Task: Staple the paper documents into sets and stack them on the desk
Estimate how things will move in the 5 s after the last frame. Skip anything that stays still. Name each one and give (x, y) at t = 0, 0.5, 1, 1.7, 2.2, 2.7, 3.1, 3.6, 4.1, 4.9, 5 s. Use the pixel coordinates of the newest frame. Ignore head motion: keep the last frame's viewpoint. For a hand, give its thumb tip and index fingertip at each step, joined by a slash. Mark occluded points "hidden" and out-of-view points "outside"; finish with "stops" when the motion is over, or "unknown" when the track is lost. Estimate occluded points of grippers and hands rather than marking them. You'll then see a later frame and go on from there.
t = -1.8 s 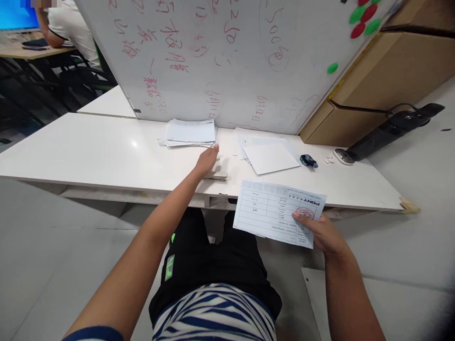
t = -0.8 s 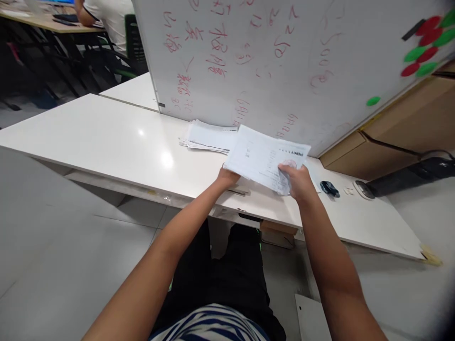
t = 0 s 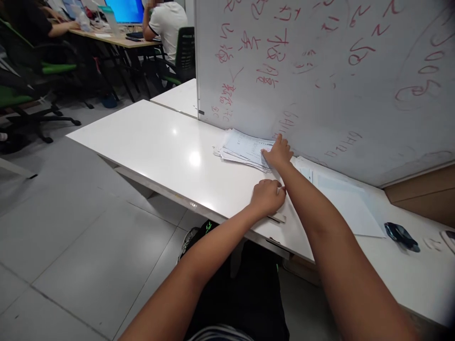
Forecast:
beige stapler: (274, 217) (274, 217) (274, 206) (281, 211) (271, 207) stops
printed form set with table and red stamp: (350, 208) (350, 208) (345, 205) (382, 218) (367, 251) (324, 232) (324, 232) (329, 234) (329, 234) (342, 241) (344, 242)
left hand: (283, 188)/(282, 188) (282, 183)/(280, 185) (275, 177)/(269, 171) (308, 185)/(304, 181) (350, 246)/(339, 241) (321, 238)/(316, 203) (323, 231)/(324, 224) (321, 232)/(324, 228) (321, 233)/(326, 229) (318, 224)/(306, 200) (320, 223)/(311, 204)
right hand: (262, 149)/(279, 135) (317, 212)/(335, 205) (325, 214)/(335, 208) (384, 229)/(367, 218) (417, 288)/(429, 278) (333, 210)/(337, 201) (353, 214)/(342, 212) (349, 216)/(340, 211) (343, 214)/(336, 212) (327, 265)/(316, 248) (321, 265)/(312, 248)

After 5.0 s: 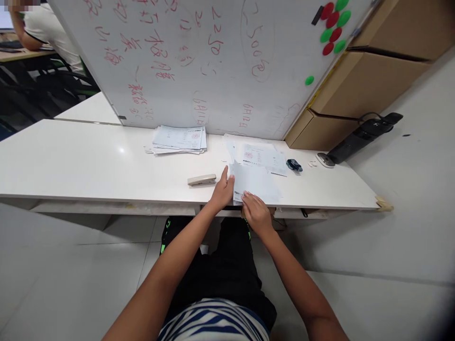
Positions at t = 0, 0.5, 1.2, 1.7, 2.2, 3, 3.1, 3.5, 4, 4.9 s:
printed form set with table and red stamp: (254, 184) (260, 196) (260, 195) (256, 193) (259, 192) (225, 179) (216, 180) (215, 182) (224, 179) (243, 199)
left hand: (233, 176)/(229, 167) (241, 188)/(241, 182) (240, 188)/(240, 182) (238, 183)/(241, 179) (241, 184)/(241, 181) (195, 190)/(199, 185) (190, 187)/(192, 180) (196, 187)/(196, 179) (205, 186)/(206, 183) (201, 169)/(202, 165)
right hand: (245, 205)/(238, 198) (270, 172)/(269, 161) (268, 170)/(267, 171) (274, 200)/(268, 192) (261, 219)/(254, 208) (240, 192)/(242, 185) (229, 190)/(229, 180) (228, 189)/(226, 186) (234, 191)/(233, 186) (255, 201)/(256, 197)

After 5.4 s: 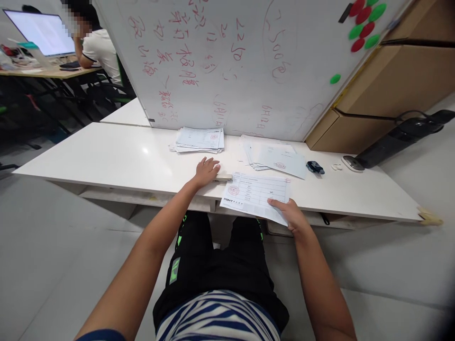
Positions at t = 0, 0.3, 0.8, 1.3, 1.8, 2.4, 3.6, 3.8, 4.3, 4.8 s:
beige stapler: (220, 177) (218, 177) (220, 176) (221, 178) (222, 178) (222, 177) (219, 173) (219, 175) (213, 162) (213, 164)
printed form set with table and red stamp: (256, 196) (244, 194) (244, 194) (243, 194) (243, 194) (243, 194) (281, 197) (282, 198) (274, 197) (266, 198)
right hand: (268, 199)/(268, 195) (256, 195)/(256, 191) (255, 195)/(256, 191) (255, 195)/(256, 190) (254, 196)/(255, 191) (254, 196)/(256, 192) (294, 202)/(295, 186) (295, 203)/(296, 189) (289, 202)/(290, 187) (282, 202)/(282, 189)

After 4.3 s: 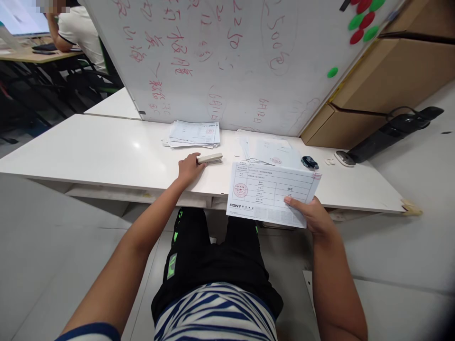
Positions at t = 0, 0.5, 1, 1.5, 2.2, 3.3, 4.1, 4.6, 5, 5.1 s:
printed form set with table and red stamp: (272, 193) (265, 195) (262, 195) (236, 148) (196, 135) (199, 133) stops
pale blue document set with red stamp: (277, 152) (277, 152) (277, 152) (277, 152) (277, 152) (276, 151) (280, 138) (275, 144) (274, 150) (273, 149)
left hand: (204, 163)/(201, 155) (198, 163)/(198, 153) (196, 164)/(189, 145) (197, 164)/(196, 149) (195, 164)/(199, 157) (197, 163)/(199, 157) (238, 172)/(241, 170) (261, 158)/(258, 158) stops
right hand: (286, 198)/(286, 182) (279, 198)/(279, 184) (276, 197)/(275, 185) (249, 155)/(249, 148) (207, 137)/(215, 127) (275, 161)/(271, 159) (284, 158)/(285, 154) (286, 157)/(285, 148) (278, 158)/(274, 153) (276, 157)/(273, 153)

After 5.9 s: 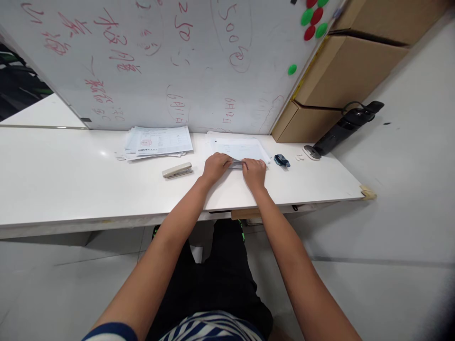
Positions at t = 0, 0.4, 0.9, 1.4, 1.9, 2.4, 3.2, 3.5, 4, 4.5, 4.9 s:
pale blue document set with red stamp: (240, 153) (239, 156) (245, 147) (244, 154) (249, 153) (212, 186) (200, 192) (203, 199) (210, 194) (209, 182) (221, 177)
left hand: (231, 162)/(231, 163) (233, 162)/(234, 157) (235, 167)/(235, 166) (233, 163)/(233, 163) (247, 162)/(241, 149) (196, 198)/(189, 187) (184, 201)/(184, 189) (189, 209)/(189, 197) (192, 200)/(194, 195) (195, 195)/(197, 183) (181, 175)/(179, 171)
right hand: (244, 164)/(241, 162) (247, 164)/(243, 161) (255, 161)/(255, 152) (246, 166)/(240, 157) (252, 162)/(247, 152) (216, 207)/(204, 200) (230, 193)/(230, 185) (232, 192)/(231, 178) (225, 195)/(224, 183) (233, 187)/(232, 182) (234, 182)/(235, 176)

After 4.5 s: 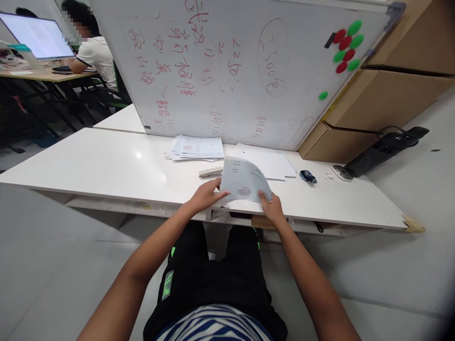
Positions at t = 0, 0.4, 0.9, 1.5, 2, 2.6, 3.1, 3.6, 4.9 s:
beige stapler: (210, 172) (211, 174) (208, 186) stops
pale blue document set with red stamp: (244, 181) (250, 180) (237, 199) (229, 204) (230, 203) (229, 204) (253, 212) (258, 212) (256, 214)
left hand: (228, 191)/(229, 183) (214, 176)/(212, 173) (212, 186)/(211, 184) (221, 171)/(218, 170) (223, 173)/(218, 173) (224, 175)/(219, 171) (222, 170)/(218, 168) (219, 166)/(217, 167) (212, 160)/(216, 167)
right hand: (260, 191)/(258, 188) (260, 188)/(261, 183) (250, 205)/(249, 202) (241, 211)/(241, 207) (242, 210)/(242, 206) (243, 210)/(242, 206) (264, 218)/(265, 215) (269, 220)/(269, 215) (265, 221)/(267, 217)

